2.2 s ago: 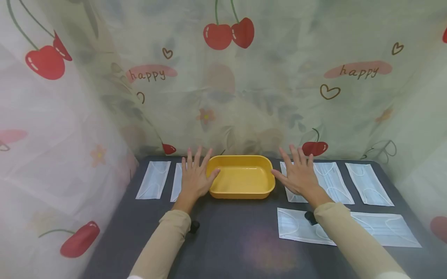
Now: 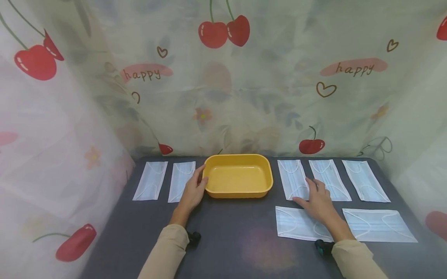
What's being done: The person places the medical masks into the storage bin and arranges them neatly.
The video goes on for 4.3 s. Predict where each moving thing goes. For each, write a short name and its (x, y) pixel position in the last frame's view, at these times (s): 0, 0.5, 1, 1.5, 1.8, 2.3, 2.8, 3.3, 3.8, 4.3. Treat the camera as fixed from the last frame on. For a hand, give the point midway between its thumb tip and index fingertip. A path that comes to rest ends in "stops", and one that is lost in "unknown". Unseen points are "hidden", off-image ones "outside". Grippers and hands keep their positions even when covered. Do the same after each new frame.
light blue medical mask: (293, 180) (293, 179) (293, 179) (295, 178) (298, 174) (298, 171) (301, 162) (300, 154) (294, 151) (282, 151)
right hand: (298, 187) (301, 189) (299, 197) (304, 190) (309, 182) (317, 174) (323, 162) (324, 152) (318, 144) (306, 141)

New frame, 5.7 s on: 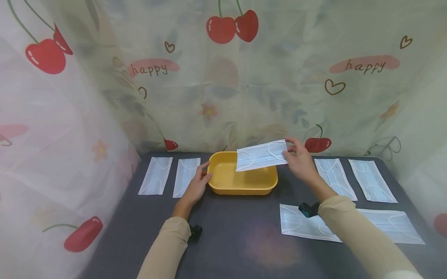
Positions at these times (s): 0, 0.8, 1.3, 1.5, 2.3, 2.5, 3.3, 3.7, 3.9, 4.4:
light blue medical mask: (263, 155) (251, 160) (245, 162) (243, 163) (236, 169) (235, 171) (236, 176) stops
right hand: (282, 145) (269, 148) (261, 149) (258, 150) (251, 155) (249, 158) (245, 162) stops

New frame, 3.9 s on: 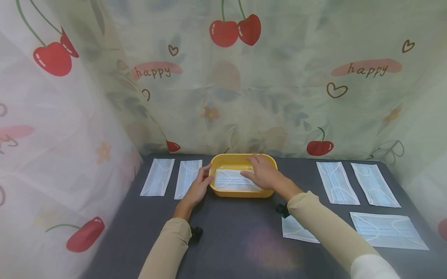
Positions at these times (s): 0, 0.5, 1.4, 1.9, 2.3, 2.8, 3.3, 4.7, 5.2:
light blue medical mask: (299, 230) (299, 230) (299, 230) (299, 230) (299, 230) (299, 230) (299, 230) (311, 228) (309, 229)
right hand: (244, 165) (246, 166) (265, 168) (282, 170) (294, 174) (301, 182) (305, 191) (317, 215) (318, 216)

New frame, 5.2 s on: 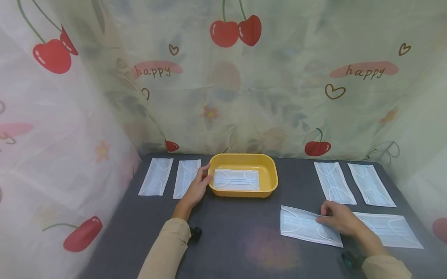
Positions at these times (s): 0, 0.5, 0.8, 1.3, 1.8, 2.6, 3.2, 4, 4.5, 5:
light blue medical mask: (311, 226) (311, 224) (312, 222) (311, 217) (314, 210) (311, 193) (305, 183) (290, 173) (278, 165) (268, 161)
right hand: (316, 215) (315, 204) (319, 208) (315, 200) (319, 194) (321, 182) (317, 170) (301, 156) (288, 149) (279, 147)

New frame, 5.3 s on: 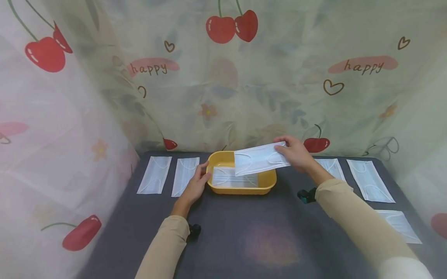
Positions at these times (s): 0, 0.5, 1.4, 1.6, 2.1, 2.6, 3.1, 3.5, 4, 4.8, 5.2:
light blue medical mask: (261, 159) (251, 158) (234, 168) (234, 168) (233, 171) (233, 172) (235, 174) stops
right hand: (273, 145) (263, 144) (245, 152) (245, 153) (244, 156) (243, 158) (241, 160) (240, 160) (239, 158) (244, 161) (254, 162)

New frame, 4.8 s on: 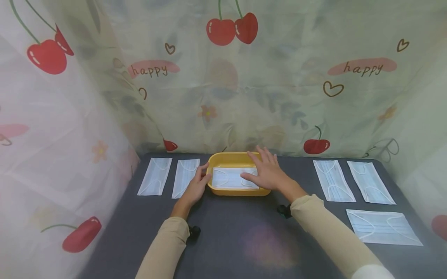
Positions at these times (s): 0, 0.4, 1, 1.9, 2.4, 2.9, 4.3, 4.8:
right hand: (244, 162) (254, 163) (268, 167) (288, 171) (303, 174) (315, 178) (343, 191) (343, 193)

